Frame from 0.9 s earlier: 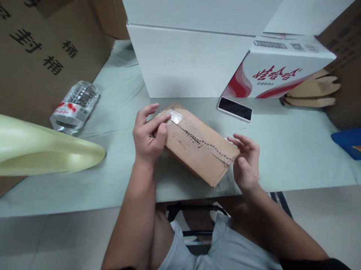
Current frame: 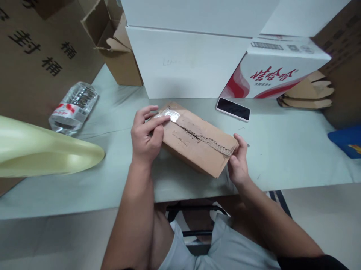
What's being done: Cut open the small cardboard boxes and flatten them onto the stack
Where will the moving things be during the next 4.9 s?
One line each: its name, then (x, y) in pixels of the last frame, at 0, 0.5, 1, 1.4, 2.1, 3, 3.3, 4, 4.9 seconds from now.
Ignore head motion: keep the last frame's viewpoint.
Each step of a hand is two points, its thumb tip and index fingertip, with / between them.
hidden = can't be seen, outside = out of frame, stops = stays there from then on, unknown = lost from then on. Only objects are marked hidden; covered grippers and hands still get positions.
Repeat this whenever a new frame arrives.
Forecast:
small brown cardboard box: (195, 140) (207, 122) (206, 138) (201, 142) (200, 142) (199, 141) (198, 141) (198, 142) (197, 139)
white utility knife: (236, 140) (236, 140) (236, 140) (236, 140) (308, 123) (268, 173) (260, 178) (266, 179) (245, 143)
left hand: (160, 125)/(170, 119) (152, 115)/(168, 129) (187, 145)/(179, 156) (185, 135)/(184, 121) (186, 134)/(185, 122) (187, 134)/(185, 122) (187, 133)/(185, 122) (187, 132)/(185, 121) (182, 130)/(182, 119)
right hand: (228, 157)/(232, 136) (247, 164)/(249, 132) (233, 166)/(223, 147) (224, 171)/(214, 151) (268, 133)/(269, 128) (232, 168)/(240, 168) (232, 173)/(237, 176) (245, 180)/(245, 179) (236, 147)/(239, 138)

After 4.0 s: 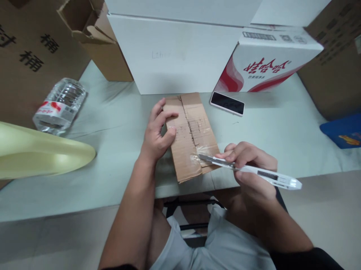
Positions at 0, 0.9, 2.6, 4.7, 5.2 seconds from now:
small brown cardboard box: (191, 137) (189, 134) (206, 121) (191, 118) (199, 135)
white utility knife: (251, 171) (237, 136) hidden hidden hidden
right hand: (234, 173)/(235, 172) (230, 141)/(232, 132) (229, 147)/(216, 131) (236, 131)/(237, 121) (252, 137)/(238, 134)

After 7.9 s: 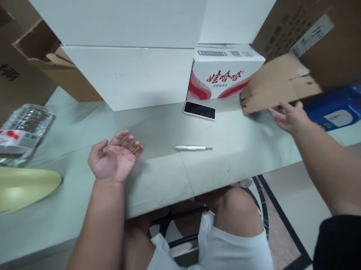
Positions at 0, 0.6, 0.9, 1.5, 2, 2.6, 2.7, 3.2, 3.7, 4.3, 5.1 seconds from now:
small brown cardboard box: (56, 66) (56, 66) (56, 66) (40, 67) (87, 150) (131, 160) (139, 157) (137, 159) (144, 149) (148, 152) (139, 136)
left hand: (105, 139)/(122, 133) (87, 141)/(104, 136) (36, 153)/(59, 148) (11, 156)/(41, 153) outside (74, 153)/(73, 143) (78, 155)/(78, 146) (64, 163)/(73, 161) (73, 149)/(93, 143) (117, 141)/(119, 135) (85, 141)/(92, 134)

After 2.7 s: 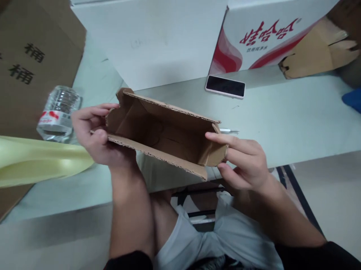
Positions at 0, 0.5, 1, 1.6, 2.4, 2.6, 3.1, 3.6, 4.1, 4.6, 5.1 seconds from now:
small brown cardboard box: (166, 135) (165, 137) (168, 126) (172, 130) (160, 113) (164, 102) (189, 123) (179, 128) (177, 128) (178, 127) (183, 126)
white utility knife: (227, 130) (227, 130) (227, 130) (227, 130) (227, 130) (227, 130) (227, 130) (227, 130) (214, 131) (279, 86) (268, 159)
left hand: (105, 131)/(103, 122) (94, 138)/(102, 137) (99, 124)/(116, 120) (139, 118)/(140, 112) (109, 118)/(114, 112) (126, 111)/(147, 121) (163, 126)/(161, 133) (169, 137)/(172, 125) (165, 135)/(167, 125) (168, 136)/(170, 125) (174, 135)/(178, 123)
right hand: (217, 162)/(224, 169) (232, 157)/(214, 130) (203, 138)/(200, 127) (215, 144)/(202, 133) (204, 145)/(202, 120) (206, 166)/(204, 124) (205, 153)/(195, 136) (199, 157)/(186, 143) (221, 133)/(216, 123) (238, 118)/(240, 120) (216, 148)/(220, 146)

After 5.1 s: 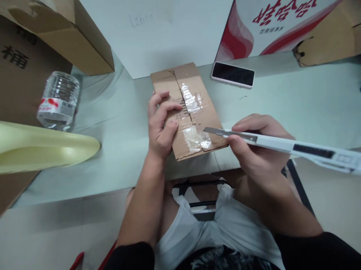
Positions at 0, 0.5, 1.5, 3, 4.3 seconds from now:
white utility knife: (285, 146) (265, 152) (257, 153) (268, 150) (267, 150)
right hand: (224, 136)/(228, 135) (211, 138)/(217, 140) (213, 139)/(218, 142) (220, 137)/(226, 148) (215, 140)/(224, 152)

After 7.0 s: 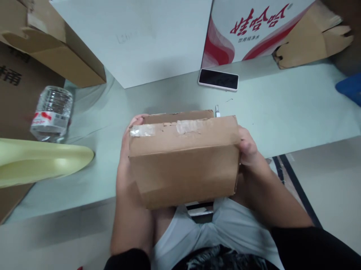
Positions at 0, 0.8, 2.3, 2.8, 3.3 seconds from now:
small brown cardboard box: (184, 159) (181, 166) (170, 132) (166, 118) (181, 118)
right hand: (239, 145)/(215, 147) (227, 135)/(210, 133) (207, 132)/(209, 109) (221, 124)/(220, 120) (185, 151)/(186, 148)

